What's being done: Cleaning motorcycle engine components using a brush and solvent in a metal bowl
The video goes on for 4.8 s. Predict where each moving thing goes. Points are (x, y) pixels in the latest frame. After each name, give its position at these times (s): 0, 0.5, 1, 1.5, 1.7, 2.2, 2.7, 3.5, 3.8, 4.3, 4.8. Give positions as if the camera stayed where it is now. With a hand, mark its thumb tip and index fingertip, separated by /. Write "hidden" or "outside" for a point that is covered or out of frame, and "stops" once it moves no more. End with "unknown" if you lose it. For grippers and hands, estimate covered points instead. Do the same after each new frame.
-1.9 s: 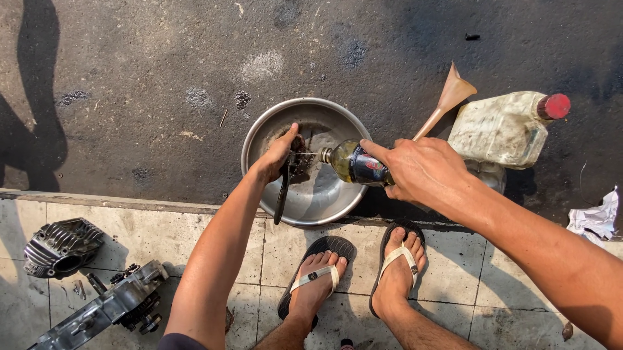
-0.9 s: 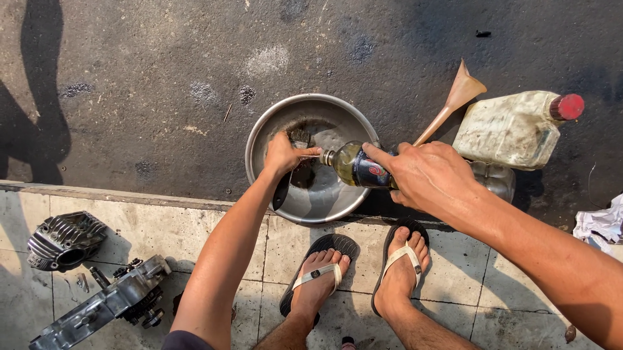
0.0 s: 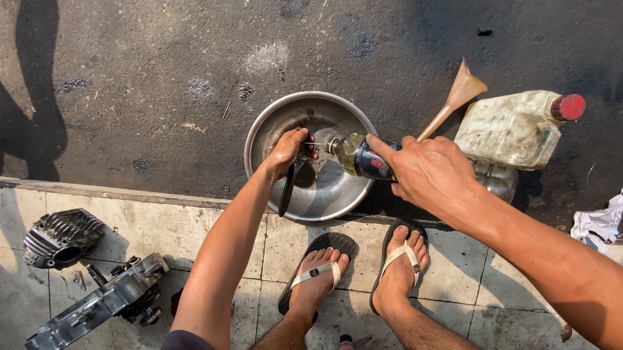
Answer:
plastic bottle of yellowish solvent: (394, 163) (392, 170) (392, 173) (397, 188) (397, 197) (337, 229) (296, 268) (265, 268) (256, 256) (256, 253) (266, 253)
dark-handled paintbrush: (291, 177) hidden hidden hidden hidden (277, 178) stops
left hand: (306, 128)/(313, 138) (311, 155)/(316, 151) (290, 109)/(313, 129) (309, 124)/(316, 125) (323, 123)/(318, 140) (322, 186)/(326, 185) (304, 242)/(315, 227) (303, 238)/(296, 228) (296, 233)/(279, 219) (296, 229)/(273, 215) (298, 224)/(273, 211)
right hand: (400, 187)/(375, 133) (398, 193)/(369, 142) (398, 194)/(373, 140) (393, 207)/(375, 155) (391, 208)/(385, 155) (327, 213)/(339, 189) (309, 126)/(309, 126) (323, 91)/(297, 126) (293, 135)/(295, 135) (287, 149)/(298, 152) (295, 154)/(308, 152)

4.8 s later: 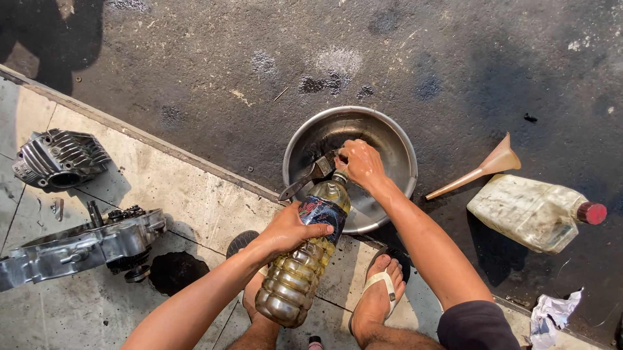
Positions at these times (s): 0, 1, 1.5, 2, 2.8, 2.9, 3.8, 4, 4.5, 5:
plastic bottle of yellowish solvent: (305, 249) (299, 234) (234, 114) (228, 124) (223, 119) stops
finned metal cylinder head: (61, 158) (61, 158) (61, 158) (61, 158) (72, 153) (47, 143) (401, 156) (441, 136) (457, 134) (446, 135)
left hand: (345, 231)/(308, 208) (331, 224)/(302, 195) (265, 132)/(221, 98) (247, 143)/(204, 116) (84, 143)/(20, 140) (64, 145)/outside (391, 112)/(380, 136) (469, 136)/(449, 103) (478, 129)/(479, 118) (413, 106)/(412, 102)
right hand: (335, 159)/(346, 161) (355, 127)/(356, 142) (355, 165)/(350, 153) (348, 157)/(351, 159) (345, 170)/(353, 157) (347, 170)/(352, 157) (433, 154)/(415, 147) (474, 147)/(449, 141) (487, 142)/(467, 142) (474, 136)/(463, 138)

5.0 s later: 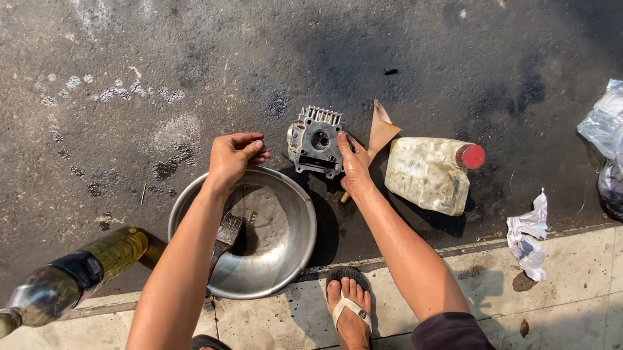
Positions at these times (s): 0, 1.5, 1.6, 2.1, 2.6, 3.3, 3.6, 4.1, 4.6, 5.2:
dark-handled paintbrush: (223, 240) (223, 240) (223, 240) (223, 240) (234, 246) (249, 255) (257, 270) (251, 233) (264, 227) (251, 237)
finned metal cylinder head: (317, 142) (308, 143) (310, 146) (315, 145) (328, 176) stops
pair of small engine valves: (261, 151) (264, 139) (255, 148) (186, 222) (219, 227) (204, 225) (219, 235) (233, 232) (228, 239) (230, 241)
left hand: (259, 143)/(260, 136) (274, 147)/(266, 137) (265, 154)/(261, 146) (194, 229)/(190, 214) (219, 233)/(225, 234) (204, 232)/(207, 223) (217, 239)/(219, 232) (238, 236)/(239, 233) (228, 246)/(232, 241) (240, 245)/(233, 238)
right hand: (337, 132)/(337, 133) (305, 147)/(312, 137) (308, 147)/(317, 140) (321, 145)/(324, 141) (224, 225)/(230, 221) (251, 267)/(238, 270) (255, 274)/(243, 275) (239, 246)/(232, 242) (245, 247)/(239, 244) (245, 248)/(240, 244)

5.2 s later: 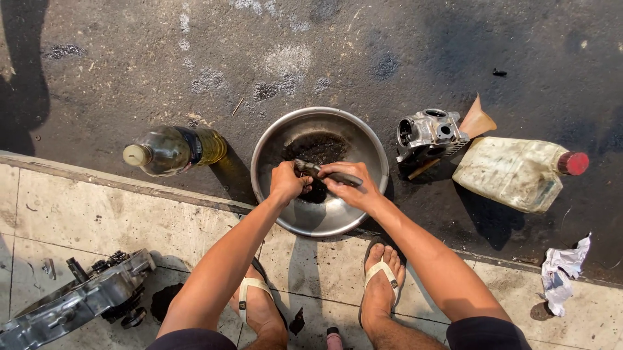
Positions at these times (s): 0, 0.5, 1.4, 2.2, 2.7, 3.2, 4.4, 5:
dark-handled paintbrush: (328, 174) (348, 158) (345, 175) (335, 192) (338, 189) (345, 164) (343, 161) (335, 161)
pair of small engine valves: (301, 174) (302, 171) (303, 168) (297, 174) (303, 184) (302, 172) (294, 167) (299, 188)
left hand: (311, 180)/(303, 174) (309, 173)/(307, 169) (309, 169)/(312, 160) (300, 187)/(293, 160) (301, 191)/(300, 185) (308, 172)/(307, 172) (297, 173)/(295, 173) (295, 194)/(292, 190)
right hand: (330, 178)/(325, 173) (340, 168)/(335, 162) (341, 176)/(339, 170) (331, 197)/(327, 191) (338, 190)/(333, 184) (335, 170)/(330, 165) (333, 167)/(330, 161) (227, 170)/(200, 122)

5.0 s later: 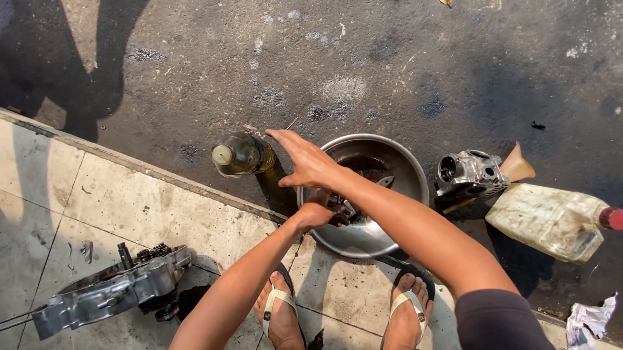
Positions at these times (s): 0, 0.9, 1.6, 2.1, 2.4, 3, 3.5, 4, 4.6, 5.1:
plastic bottle of yellowish solvent: (245, 156) (420, 237) (509, 279) (519, 282) (515, 281) (512, 278) (508, 276) (503, 277) (506, 279) (505, 282)
pair of small engine valves: (336, 207) (340, 211) (388, 216) (390, 219) (389, 219) (387, 230) (385, 227) (380, 225) (383, 216) (385, 221)
left hand: (332, 213)/(328, 208) (351, 217)/(349, 205) (397, 226)/(398, 214) (396, 227)/(397, 217) (395, 225)/(400, 215) (395, 220)/(402, 212) (391, 228)/(398, 208) (383, 219)/(393, 206) (389, 225)/(389, 203) (389, 217)/(395, 206)
right hand: (283, 180)/(269, 133) (418, 265)/(419, 195) (472, 287)/(475, 226) (477, 289)/(478, 225) (474, 288)/(476, 225) (471, 285)/(475, 224) (468, 284)/(472, 222) (464, 281)/(465, 218) (468, 285)/(470, 224) (468, 286)/(468, 225)

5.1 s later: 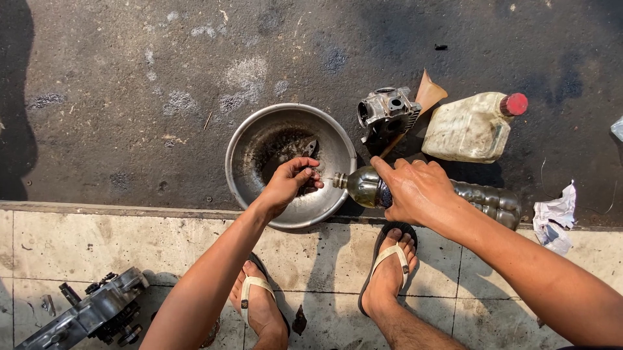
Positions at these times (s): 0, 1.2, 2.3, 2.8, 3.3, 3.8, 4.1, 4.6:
plastic bottle of yellowish solvent: (428, 196) (419, 200) (410, 190) (411, 190) (429, 185) (432, 191) stops
finned metal cylinder head: (388, 113) (388, 113) (388, 113) (388, 113) (388, 113) (388, 113) (388, 113) (398, 94)
pair of small engine valves: (311, 179) (304, 173) hidden hidden hidden hidden (161, 234) (161, 234)
left hand: (313, 173)/(317, 162) (315, 182)/(315, 162) (173, 215)/(176, 212) (154, 236)/(158, 237) (152, 225)/(155, 231) (218, 155)/(209, 147) (366, 138)/(361, 85) (386, 121)/(377, 83)
right hand: (394, 211)/(379, 154) (387, 215)/(374, 162) (398, 199)/(421, 158) (399, 196)/(420, 156) (408, 191)/(450, 173) (410, 223)/(450, 211) (356, 231)/(355, 217) (306, 202)/(309, 191)

